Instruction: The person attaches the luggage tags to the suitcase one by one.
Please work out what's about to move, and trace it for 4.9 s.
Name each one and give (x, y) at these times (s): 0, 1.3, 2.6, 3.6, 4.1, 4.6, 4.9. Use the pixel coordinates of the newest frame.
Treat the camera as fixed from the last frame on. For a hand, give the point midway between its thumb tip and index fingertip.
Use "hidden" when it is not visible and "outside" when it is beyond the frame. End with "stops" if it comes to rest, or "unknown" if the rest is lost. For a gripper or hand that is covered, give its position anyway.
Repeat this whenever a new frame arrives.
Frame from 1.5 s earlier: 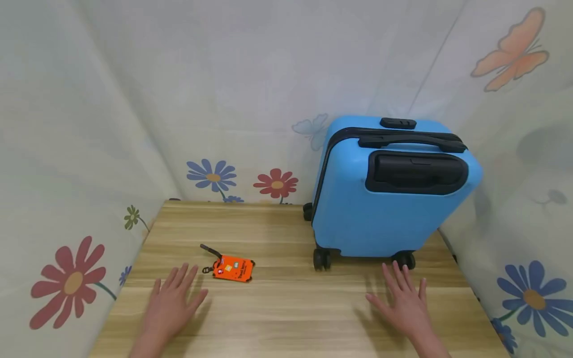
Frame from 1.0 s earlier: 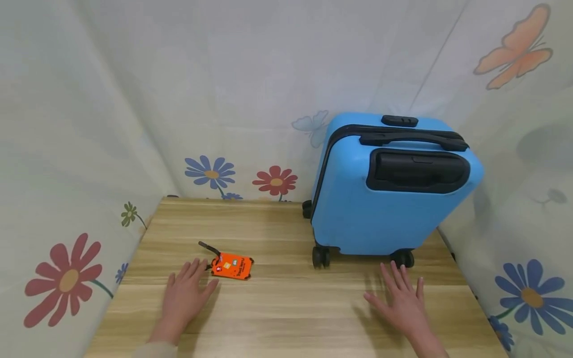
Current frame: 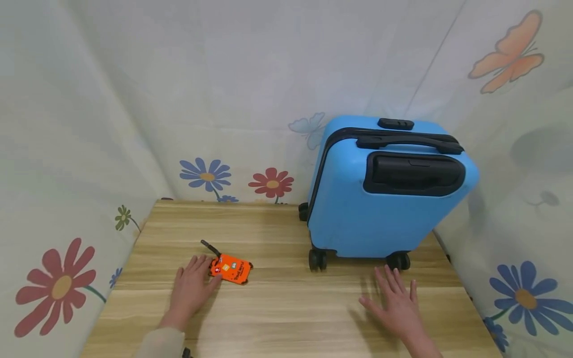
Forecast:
orange luggage tag with black strap: (232, 268) (235, 270) (243, 266) (249, 277) (254, 277) stops
left hand: (213, 263) (216, 263) (223, 260) (231, 264) (237, 265) stops
right hand: (361, 280) (359, 284) (356, 287) stops

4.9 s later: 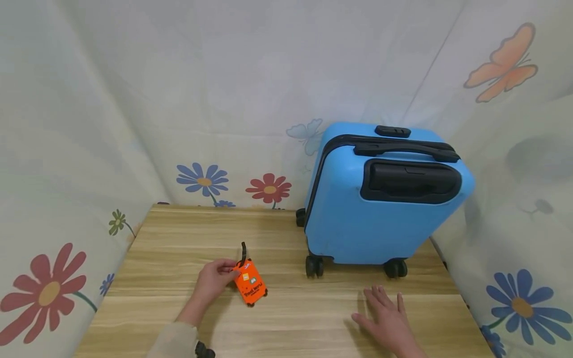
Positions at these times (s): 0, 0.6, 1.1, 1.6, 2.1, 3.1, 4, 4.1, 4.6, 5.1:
orange luggage tag with black strap: (250, 282) (252, 283) (250, 277) (250, 263) (256, 253) (280, 238) (277, 233) (277, 233) (280, 235) (281, 232)
left hand: (234, 267) (239, 265) (241, 260) (241, 250) (246, 238) (271, 220) (265, 215) (265, 215) (273, 220) (276, 223)
right hand: (352, 299) (350, 300) (348, 300) (336, 293) (314, 270) (288, 216) (285, 225) (286, 224) (288, 211) (287, 209)

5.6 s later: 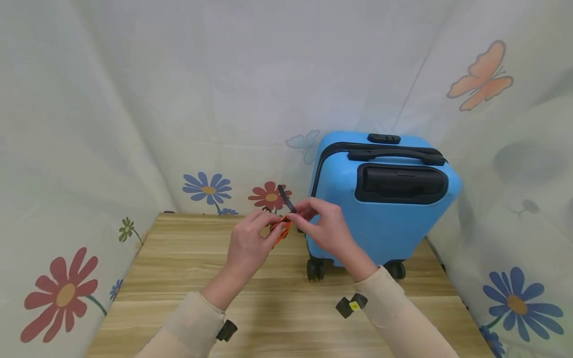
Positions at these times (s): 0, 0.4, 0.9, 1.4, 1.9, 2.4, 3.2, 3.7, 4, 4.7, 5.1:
orange luggage tag with black strap: (282, 230) (281, 229) (279, 230) (280, 232) (280, 232) (279, 233) (280, 236) (282, 239) (288, 238) (291, 237) (291, 232)
left hand: (278, 223) (277, 222) (276, 222) (277, 221) (277, 219) (276, 219) (276, 219) (277, 219) (266, 212) (274, 212) (275, 211)
right hand: (286, 215) (286, 214) (286, 216) (287, 215) (288, 215) (285, 219) (285, 216) (288, 215) (295, 211) (296, 210) (298, 205)

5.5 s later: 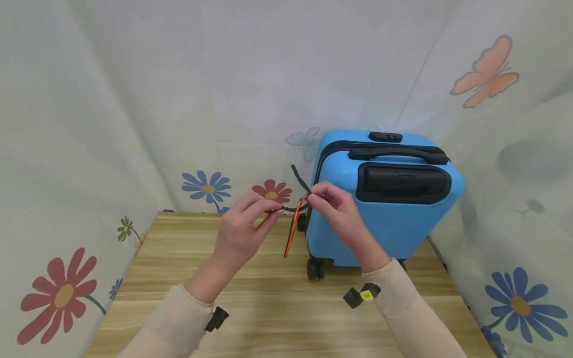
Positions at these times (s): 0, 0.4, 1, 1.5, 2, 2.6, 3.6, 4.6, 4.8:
orange luggage tag with black strap: (293, 229) (299, 230) (315, 219) (345, 210) (375, 200) (387, 199) (391, 197) (395, 195) (395, 198)
left hand: (277, 210) (284, 207) (303, 194) (337, 182) (362, 169) (376, 167) (377, 161) (381, 162) (383, 162)
right hand: (303, 197) (304, 194) (317, 183) (346, 167) (379, 163) (390, 163) (392, 159) (392, 160) (391, 163)

